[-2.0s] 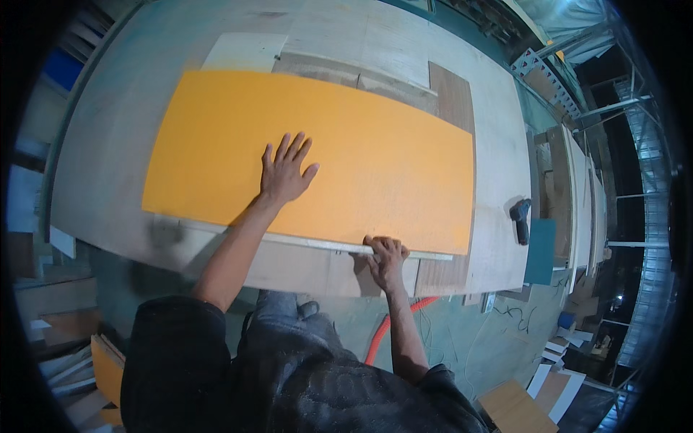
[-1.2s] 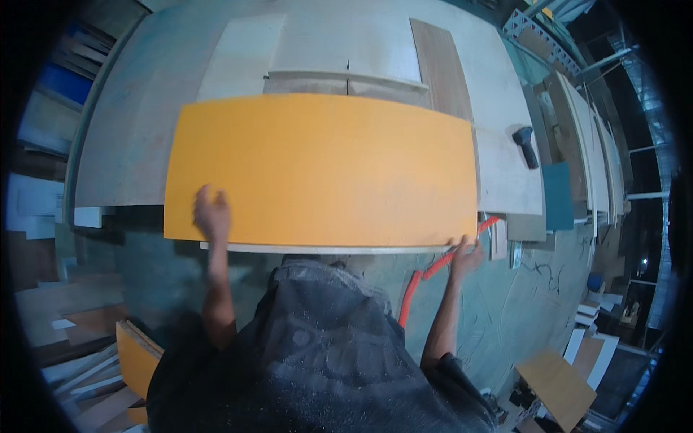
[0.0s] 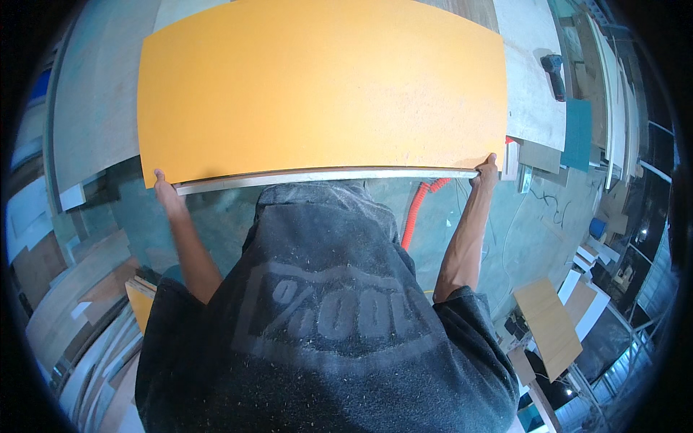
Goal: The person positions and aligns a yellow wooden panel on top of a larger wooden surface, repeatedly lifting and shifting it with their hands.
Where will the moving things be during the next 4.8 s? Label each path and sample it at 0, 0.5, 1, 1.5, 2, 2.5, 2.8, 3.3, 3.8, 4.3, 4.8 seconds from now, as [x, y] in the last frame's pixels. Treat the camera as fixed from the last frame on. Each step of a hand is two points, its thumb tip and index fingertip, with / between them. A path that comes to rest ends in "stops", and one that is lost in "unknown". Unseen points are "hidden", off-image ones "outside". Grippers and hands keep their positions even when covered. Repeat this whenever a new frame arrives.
yellow wooden panel: [323, 87] [316, 86] [316, 87] [340, 92] [386, 58] [363, 55] [353, 75] [340, 80] [322, 82] [310, 87] [302, 92]
wooden saw sled with fence rails: [327, 174] [323, 174] [326, 174] [350, 165] [365, 131] [350, 138] [339, 176] [341, 178] [342, 176] [330, 175] [327, 170]
left hand: [156, 169]/[165, 163] [150, 175]/[159, 169] [154, 180]/[163, 170] [216, 159]/[197, 140] [261, 49]/[254, 25] [272, 70]/[265, 46] [295, 107]/[294, 78] [309, 108]/[305, 77] [316, 105]/[310, 75] unknown
right hand: [493, 154]/[485, 147] [491, 150]/[480, 142] [493, 152]/[485, 144] [474, 145]/[472, 148] [435, 107]/[454, 113] [357, 148]/[369, 133] [378, 185]/[382, 164] [391, 182]/[397, 164] [401, 179]/[404, 162] [404, 177]/[408, 161] [401, 172]/[408, 152]

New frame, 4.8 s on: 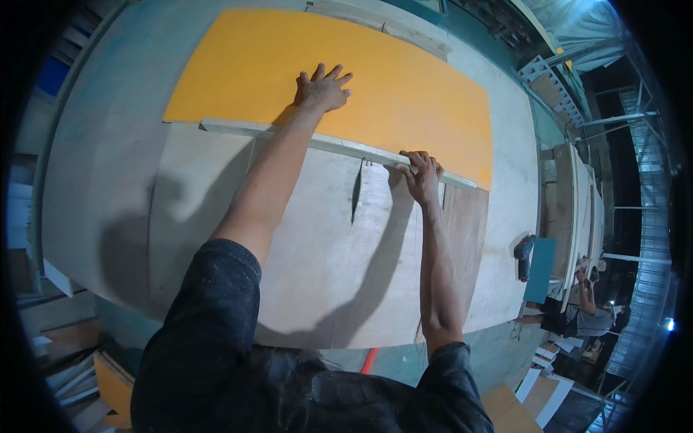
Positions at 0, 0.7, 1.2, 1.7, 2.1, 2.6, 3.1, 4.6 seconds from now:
yellow wooden panel: [344, 82] [349, 87] [344, 94] [349, 105] [344, 110] stops
wooden saw sled with fence rails: [338, 145] [342, 160] [329, 165] [322, 190] [324, 176] [324, 174] [323, 178] [327, 178]
left hand: [349, 92]/[349, 72] [346, 106]/[347, 86] [335, 114]/[337, 95] [216, 110]/[203, 107] [204, 119]/[212, 120] [208, 117]/[214, 121] [200, 123]/[206, 122] [201, 119]/[204, 124]
right hand: [395, 166]/[402, 154] [390, 179]/[396, 167] [370, 182]/[377, 172] [465, 210]/[463, 217] [458, 202]/[450, 197] [458, 203]/[449, 199] [456, 206]/[448, 205] [459, 206]/[453, 205]

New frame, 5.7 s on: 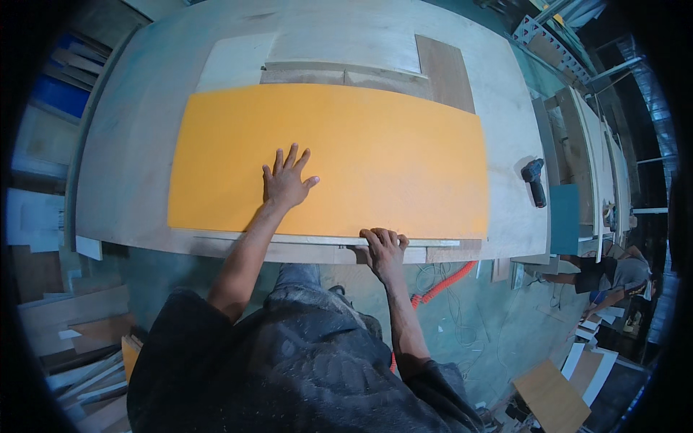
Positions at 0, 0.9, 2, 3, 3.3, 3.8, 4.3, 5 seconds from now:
yellow wooden panel: [334, 160] [335, 62] [332, 56] [325, 224] [332, 221] stops
wooden saw sled with fence rails: [330, 240] [336, 112] [337, 106] [325, 302] [336, 286] [322, 296] stops
right hand: [360, 247]/[366, 232] [366, 119]/[372, 110] [370, 115]/[375, 105] [359, 311]/[364, 298] [465, 288]/[467, 290] [456, 273]/[449, 268] [463, 271]/[455, 265] [467, 276]/[462, 269]

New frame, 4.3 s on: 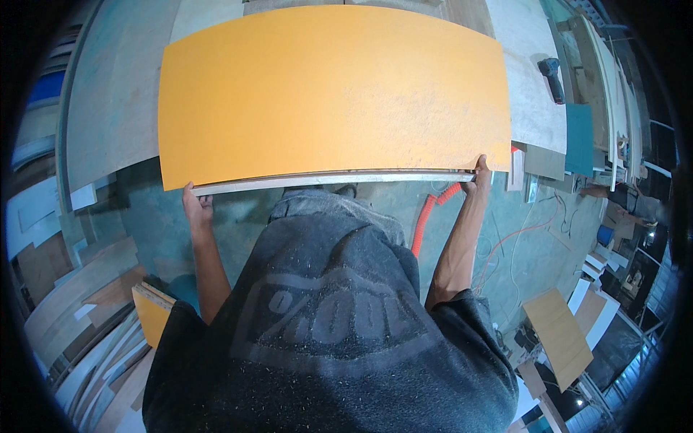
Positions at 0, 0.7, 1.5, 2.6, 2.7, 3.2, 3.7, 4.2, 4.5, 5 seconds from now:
yellow wooden panel: [335, 91] [337, 92] [337, 97] [339, 73] [338, 55] [338, 10] outside outside outside outside
wooden saw sled with fence rails: [334, 178] [332, 179] [336, 183] [336, 166] [336, 143] [337, 80] [336, 16] outside outside [333, 36]
left hand: [188, 182]/[193, 178] [187, 177]/[196, 170] [185, 179]/[193, 171] [327, 92]/[309, 64] unknown
right hand: [485, 155]/[476, 148] [488, 163]/[482, 156] [487, 163]/[481, 157] [374, 170]/[376, 152] [375, 149]/[378, 131] [373, 86]/[375, 70] [369, 17]/[373, 10] outside outside [372, 39]/[373, 29]

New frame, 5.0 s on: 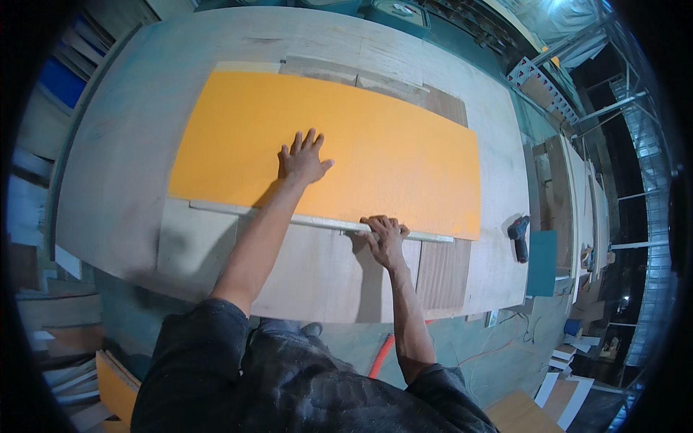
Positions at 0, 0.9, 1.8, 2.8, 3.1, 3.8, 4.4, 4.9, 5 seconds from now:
yellow wooden panel: [334, 152] [321, 289] [324, 278] [325, 283] [323, 278] [331, 281] [343, 202] [345, 145] [343, 134]
wooden saw sled with fence rails: [327, 223] [311, 350] [307, 341] [309, 344] [310, 343] [312, 355] [322, 274] [331, 209] [331, 197]
left hand: [331, 163]/[320, 135] [278, 304]/[268, 283] [177, 309]/[184, 305] [175, 309]/[181, 298] [176, 308]/[179, 304] [311, 293]/[304, 264] [322, 201]/[316, 173] [335, 142]/[329, 119] unknown
right hand: [361, 234]/[364, 220] [368, 355]/[378, 345] [444, 324]/[435, 322] [446, 329]/[439, 324] [444, 327]/[437, 322] [344, 364]/[349, 345] [351, 283]/[360, 263] [361, 220]/[368, 201] [362, 208]/[369, 190]

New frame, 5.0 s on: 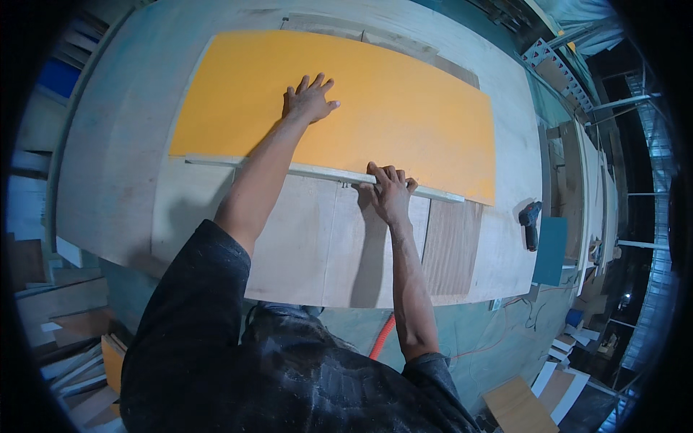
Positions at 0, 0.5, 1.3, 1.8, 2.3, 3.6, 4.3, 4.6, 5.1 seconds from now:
yellow wooden panel: [342, 105] [349, 61] [335, 134] [323, 257] [320, 246] [325, 258] [324, 256] [325, 258] [328, 271]
wooden saw sled with fence rails: [330, 173] [340, 117] [323, 212] [310, 325] [305, 328] [304, 331] [305, 330] [304, 331] [308, 341]
right hand: [363, 185]/[371, 166] [371, 127]/[379, 112] [360, 226]/[364, 209] [341, 340]/[345, 325] [432, 319]/[443, 320] [448, 311]/[441, 304] [448, 310]/[441, 301] [448, 312]/[441, 307] [442, 319]/[449, 328]

